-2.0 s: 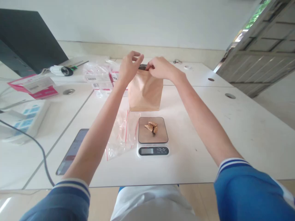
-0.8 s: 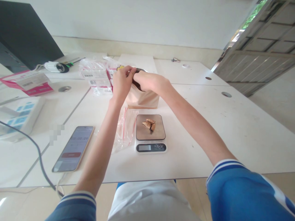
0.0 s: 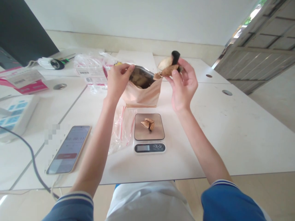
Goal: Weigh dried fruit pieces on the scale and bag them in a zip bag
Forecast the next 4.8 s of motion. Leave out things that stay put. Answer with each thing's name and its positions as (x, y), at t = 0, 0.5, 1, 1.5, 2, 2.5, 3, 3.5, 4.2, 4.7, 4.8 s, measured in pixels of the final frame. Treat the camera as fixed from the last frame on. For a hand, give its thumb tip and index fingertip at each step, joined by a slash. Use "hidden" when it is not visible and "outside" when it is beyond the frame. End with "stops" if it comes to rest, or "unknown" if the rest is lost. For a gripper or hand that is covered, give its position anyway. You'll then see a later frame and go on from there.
dark curved dried fruit piece: (167, 72) (171, 126) (173, 130) (173, 127) (142, 130) stops
round pale dried fruit piece with dark tip: (168, 62) (172, 118) (175, 123) (175, 122) (175, 122) (173, 123) (157, 126) stops
small tan dried fruit piece: hidden hidden (171, 115) (171, 115) (171, 115) (171, 115) (171, 116) (171, 118) (172, 115) (144, 72) (142, 77)
left hand: (134, 66)/(135, 72) (133, 62)/(134, 70) (133, 63)/(133, 70) (132, 64)/(133, 71) (132, 64)/(132, 71) (132, 65)/(132, 72) (131, 62)/(131, 68) (116, 76)/(118, 73) (126, 128)/(128, 123) stops
right hand: (171, 70)/(170, 59) (174, 116)/(174, 113) (177, 126)/(175, 119) (176, 130)/(177, 132) (146, 136)/(142, 134) (172, 127)/(170, 121) (165, 122)/(161, 116) (170, 119)/(166, 117) (173, 116)/(169, 113) (145, 72)/(140, 73) (141, 77)/(137, 80)

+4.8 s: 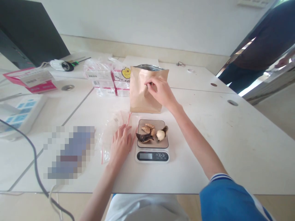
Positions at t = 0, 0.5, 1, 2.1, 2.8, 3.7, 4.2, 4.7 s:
brown kraft paper pouch: (147, 90) (147, 90) (147, 90) (147, 90) (147, 90) (149, 91) (151, 121) (150, 118)
round pale dried fruit piece with dark tip: (161, 134) (161, 134) (161, 134) (178, 125) (179, 126) (180, 122) stops
small tan dried fruit piece: (149, 84) (151, 69) hidden hidden hidden hidden hidden hidden
left hand: (129, 134)/(130, 128) (130, 134)/(130, 128) (130, 134)/(130, 128) (130, 134)/(131, 128) (130, 134)/(130, 127) (138, 81)/(132, 76) (138, 128)/(139, 120) (139, 123)/(141, 116)
right hand: (149, 85)/(144, 86) (152, 67)/(147, 70) (149, 63)/(145, 69) (174, 128)/(174, 119) (176, 127)/(176, 124) (177, 124)/(179, 117) (180, 121)/(181, 117) (154, 125)/(141, 125)

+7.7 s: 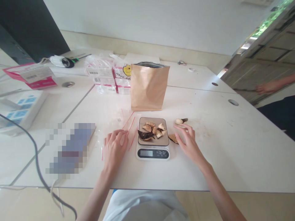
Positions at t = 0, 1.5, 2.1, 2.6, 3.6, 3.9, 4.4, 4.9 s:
brown kraft paper pouch: (149, 87) (149, 87) (149, 87) (149, 87) (149, 87) (149, 87) (153, 95) (152, 94)
round pale dried fruit piece with dark tip: (181, 122) (181, 122) (181, 122) (181, 122) (181, 122) (181, 122) (181, 122) (161, 132)
cream dried fruit chunk with dark streak: (160, 130) (160, 130) (161, 130) (183, 128) (198, 135) stops
left hand: (126, 135)/(127, 132) (127, 136)/(127, 138) (127, 136)/(127, 138) (127, 136)/(127, 138) (129, 129)/(130, 130) (142, 63)/(138, 49) (140, 85)/(142, 81) (138, 83)/(141, 79)
right hand: (177, 134)/(174, 127) (175, 139)/(172, 134) (168, 137)/(165, 126) (185, 132)/(185, 125) (171, 138)/(167, 132) (172, 141)/(170, 135) (181, 126)/(178, 120) (167, 134)/(160, 126)

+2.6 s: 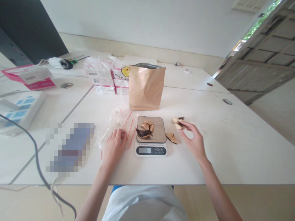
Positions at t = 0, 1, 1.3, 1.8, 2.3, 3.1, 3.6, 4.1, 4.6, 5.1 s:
brown kraft paper pouch: (146, 87) (146, 87) (146, 87) (150, 95) (150, 93) (150, 93) (150, 93) (149, 92) stops
dark curved dried fruit piece: (144, 133) (144, 133) (144, 133) (144, 133) (144, 133) (144, 133) (141, 135) (180, 122) stops
round pale dried fruit piece with dark tip: (177, 120) (177, 120) (177, 120) (177, 120) (158, 129) (160, 126) stops
flat tan dried fruit wedge: (171, 138) (171, 138) (171, 138) (171, 138) (171, 138) (171, 138) (171, 138) (171, 138) (174, 150) (176, 151)
cream dried fruit chunk with dark streak: (179, 125) (192, 131) stops
left hand: (125, 134)/(125, 136) (128, 127)/(128, 128) (139, 64)/(136, 51) (137, 85)/(139, 81) (136, 83)/(139, 79) (136, 81)/(138, 79) (135, 82)/(138, 80) (136, 79)/(138, 78) (136, 75)/(138, 74) (138, 72)/(138, 74)
right hand: (181, 130)/(181, 123) (168, 136)/(165, 130) (169, 138)/(167, 133) (177, 125)/(175, 118) (164, 132)/(157, 124) (173, 134)/(172, 125) (146, 139)/(146, 139) (180, 133)/(179, 126) (174, 142)/(168, 144) (179, 157)/(172, 151)

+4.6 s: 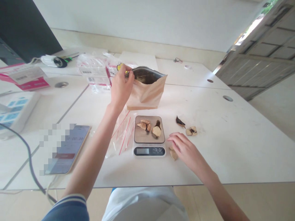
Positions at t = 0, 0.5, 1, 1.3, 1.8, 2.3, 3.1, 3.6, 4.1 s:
dark curved dried fruit piece: (180, 122) (180, 122) (180, 122) (180, 122) (180, 122) (180, 122) (168, 107) stops
flat tan dried fruit wedge: (173, 153) (175, 153) (146, 134) stops
cream dried fruit chunk with dark streak: (191, 131) (191, 131) (191, 131) (191, 131) (191, 131) (191, 130) (182, 120) (176, 114) (176, 114)
clear zip bag with red seal: (116, 133) (116, 133) (116, 133) (116, 133) (116, 133) (116, 133) (113, 127) (125, 131) hidden
left hand: (132, 73)/(134, 72) (133, 70)/(133, 72) (132, 72)/(129, 63) (125, 110)/(129, 103) (123, 140)/(125, 131) (126, 141)/(126, 131) (121, 140)/(124, 127) (117, 149)/(118, 133) unknown
right hand: (173, 143)/(167, 145) (178, 158)/(170, 152) (151, 143)/(145, 139) (175, 148)/(169, 141) (179, 148)/(176, 142) (186, 136)/(184, 126) (167, 117)/(165, 111) (142, 139)/(144, 148) (154, 135)/(149, 134)

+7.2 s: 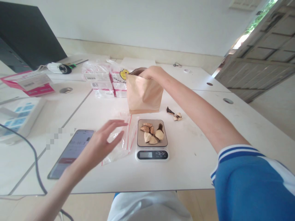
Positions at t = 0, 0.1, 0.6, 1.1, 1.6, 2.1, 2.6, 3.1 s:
round pale dried fruit piece with dark tip: (159, 133) (159, 133) (159, 133) (160, 133) (176, 124) stops
flat tan dried fruit wedge: (150, 139) (150, 139) (155, 139) (155, 140) (154, 139) (189, 144) (192, 146) (192, 146)
left hand: (122, 131)/(126, 124) (142, 139)/(145, 133) (156, 145)/(157, 137) (153, 145)/(156, 143) (151, 142)/(154, 141) (196, 158)/(197, 156) (154, 128)/(157, 127) (142, 86)/(139, 82)

